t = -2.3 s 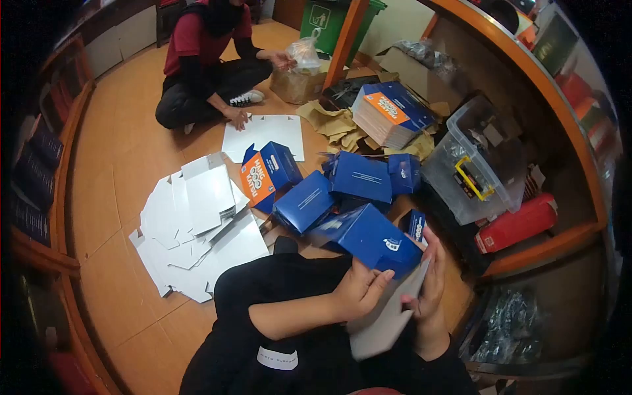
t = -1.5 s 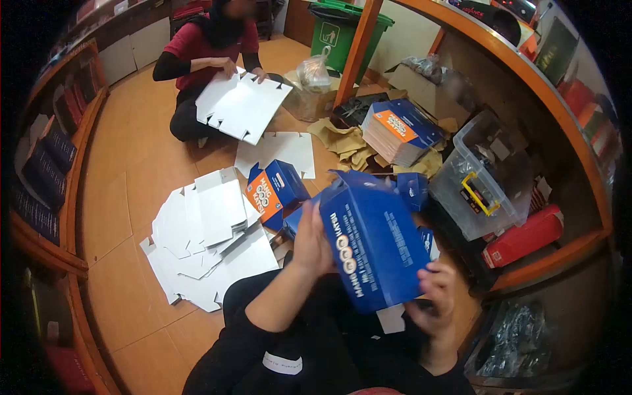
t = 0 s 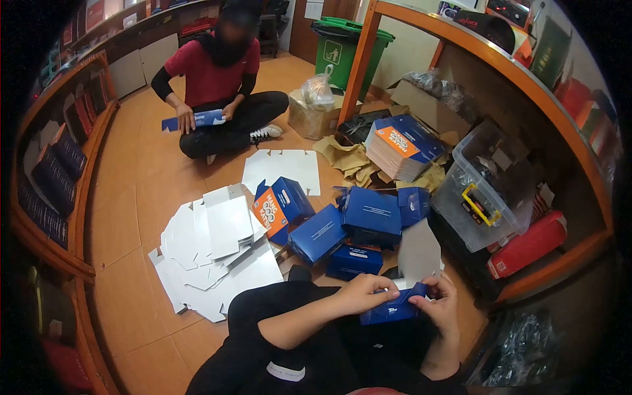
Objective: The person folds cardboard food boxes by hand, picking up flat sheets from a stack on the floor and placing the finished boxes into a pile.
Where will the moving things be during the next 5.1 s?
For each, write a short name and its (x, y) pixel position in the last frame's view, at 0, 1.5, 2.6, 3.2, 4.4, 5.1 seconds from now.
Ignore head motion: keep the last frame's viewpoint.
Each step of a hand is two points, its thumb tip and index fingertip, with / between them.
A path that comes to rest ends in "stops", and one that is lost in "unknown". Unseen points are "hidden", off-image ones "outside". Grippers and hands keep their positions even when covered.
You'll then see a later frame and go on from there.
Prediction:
blue and orange cardboard food box: (400, 291) (351, 272) (386, 230) (364, 248) stops
blue and orange cardboard food box: hidden hidden (232, 223) (226, 221) (423, 301) (394, 253)
left hand: (396, 295)/(392, 298) (387, 284)/(389, 272) (243, 259)/(236, 237) (243, 236)/(243, 235) (397, 293)/(396, 296) (372, 259)/(376, 248)
right hand: (408, 300)/(420, 286) (388, 290)/(394, 263) (408, 288)/(417, 266) (437, 285)/(444, 268) (446, 327)/(456, 326) (388, 331)/(397, 304)

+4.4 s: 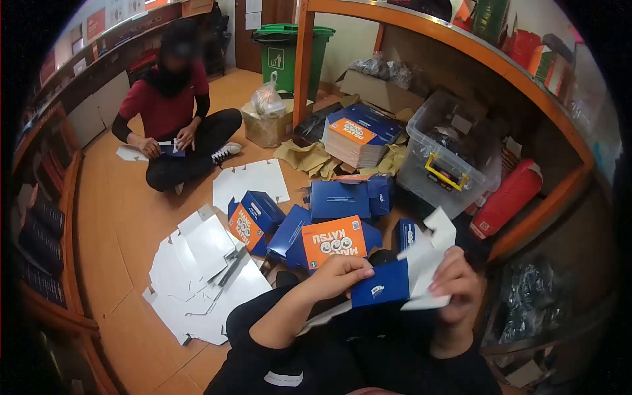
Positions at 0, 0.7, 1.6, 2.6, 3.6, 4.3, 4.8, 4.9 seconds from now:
blue and orange cardboard food box: (395, 276) (356, 237) (319, 259) (356, 272) (372, 279) (371, 282) (363, 286) (360, 283)
left hand: (373, 275)/(374, 279) (338, 248)/(340, 237) (359, 295)/(362, 261) (377, 282)/(377, 249) (375, 277)/(379, 274) (372, 272)/(382, 274) (365, 275)/(376, 277) (365, 268)/(376, 266)
right hand: (426, 297)/(436, 294) (372, 313)/(370, 285) (363, 293)/(368, 253) (377, 268)/(389, 259) (386, 288)/(391, 274) (382, 280)/(383, 266) (375, 290)/(368, 270) (374, 288)/(370, 262)

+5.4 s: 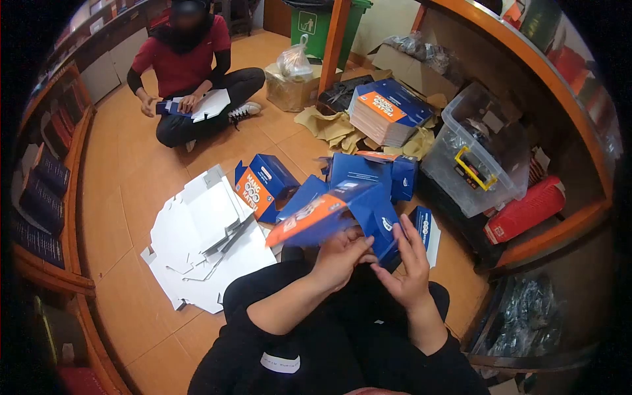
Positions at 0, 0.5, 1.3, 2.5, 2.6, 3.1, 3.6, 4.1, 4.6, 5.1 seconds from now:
blue and orange cardboard food box: (351, 219) (355, 243) (321, 187) (282, 190) stops
blue and orange cardboard food box: hidden (197, 220) (215, 213) (443, 383) outside outside outside (452, 387) (442, 355) (444, 278)
left hand: (369, 237)/(366, 217) (385, 252)/(389, 241) (210, 240)/(210, 238) (422, 346)/(419, 345) (432, 364)/(431, 355) (437, 383)/(436, 371) (440, 364)/(441, 353) (433, 343)/(445, 318) (426, 320)/(432, 311) (410, 271)/(407, 245)
right hand: (375, 266)/(394, 226) (387, 262)/(389, 227) (417, 261)/(432, 235) (454, 355)/(465, 353) (444, 372)/(453, 367) (473, 381)/(493, 358) (452, 375)/(457, 374) (464, 333)/(472, 322) (446, 331)/(453, 322) (413, 351)/(424, 325)

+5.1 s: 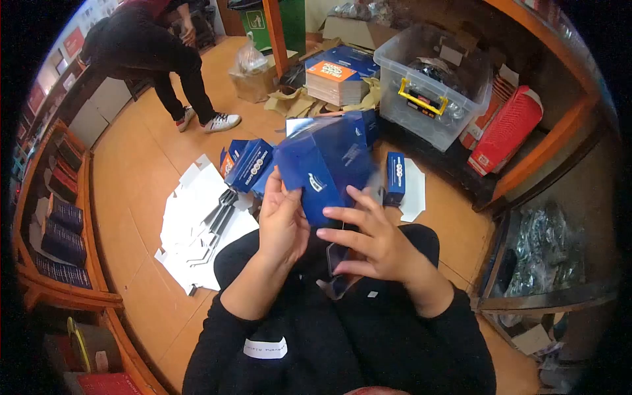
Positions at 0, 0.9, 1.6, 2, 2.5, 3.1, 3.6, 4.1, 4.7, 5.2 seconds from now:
blue and orange cardboard food box: (326, 178) (311, 212) (384, 204) (384, 219) (384, 214) (378, 217) (344, 206) (357, 199) (452, 224) (465, 220)
left hand: (298, 181)/(296, 161) (242, 182)/(261, 166) (339, 206)/(344, 184) (317, 205)/(327, 195) (318, 201)/(330, 199) (313, 195)/(324, 189) (307, 196)/(303, 175) (315, 214)/(316, 177) (216, 216)/(216, 215) (208, 209)/(207, 205)
right hand: (341, 272)/(323, 231) (344, 243)/(340, 210) (340, 200)/(349, 195) (339, 179)/(340, 173) (331, 205)/(334, 188) (324, 221)/(317, 183) (297, 198)/(305, 167) (331, 184)/(335, 154) (413, 193)/(415, 162) (412, 194)/(410, 172)

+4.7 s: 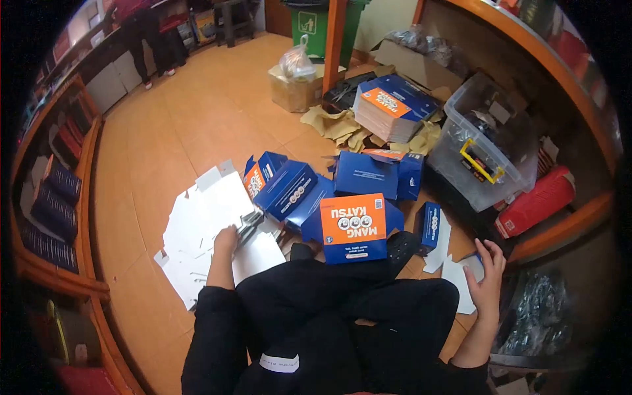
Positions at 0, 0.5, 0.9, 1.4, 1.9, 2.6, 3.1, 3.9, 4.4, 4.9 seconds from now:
blue and orange cardboard food box: (466, 278) (481, 278) stops
blue and orange cardboard food box: (225, 202) (225, 202) (228, 209) (236, 217) (240, 212) (254, 222) (339, 259) (288, 259) (275, 265) (274, 261)
flat white-backed cardboard box sheet: hidden hidden (229, 216) (233, 221) (228, 210) (241, 217) (344, 225) (320, 219) (316, 221) (314, 221)
left hand: (235, 234)/(235, 233) (227, 225)/(226, 219) (224, 227)/(218, 226) (225, 217)/(234, 219) (225, 213)/(234, 212) (231, 229)/(240, 226) (373, 321)/(374, 311) (352, 353)/(355, 331) (347, 355)/(347, 336) (347, 354)/(347, 334)
right hand: (469, 269)/(479, 242) (469, 271)/(474, 251) (464, 267)/(465, 253) (471, 282)/(473, 269) outside (465, 391)/outside (352, 339)/(358, 291) (355, 333)/(360, 300) (350, 343)/(348, 320) (352, 343)/(345, 323)

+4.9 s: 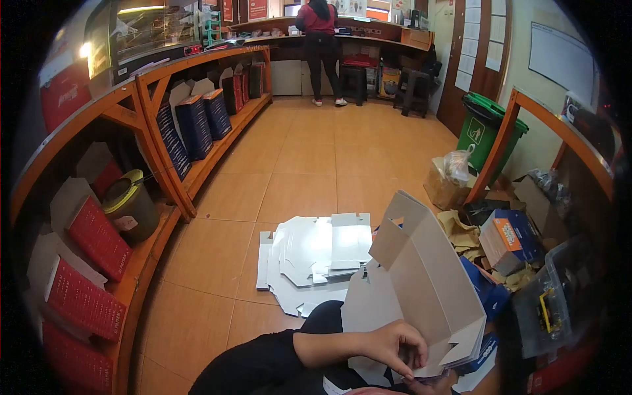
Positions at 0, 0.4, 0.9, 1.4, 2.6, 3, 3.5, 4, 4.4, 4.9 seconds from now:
blue and orange cardboard food box: (417, 288) (420, 304) (289, 233) (454, 348) (458, 289) (428, 304) (464, 297) (450, 337) (461, 347) (465, 345)
flat white-backed cardboard box sheet: (421, 292) (429, 275) (376, 259) (334, 269) stops
left hand: (408, 377)/(418, 363) (397, 311)/(402, 308) (284, 241)/(287, 234) (446, 352)/(443, 353) (453, 289)/(455, 278) (455, 316)/(458, 304) (433, 273)/(458, 277) (450, 355)/(455, 356) (460, 358)/(477, 336) (457, 354)/(461, 350)
right hand: (402, 380)/(407, 364) (442, 337)/(446, 320) (417, 307)/(464, 286) (456, 377)/(478, 365) (444, 331)/(465, 303) (460, 326)/(467, 305) (460, 347)/(509, 318) (478, 336)/(483, 342) (469, 345)/(474, 341) (477, 357)/(483, 343)

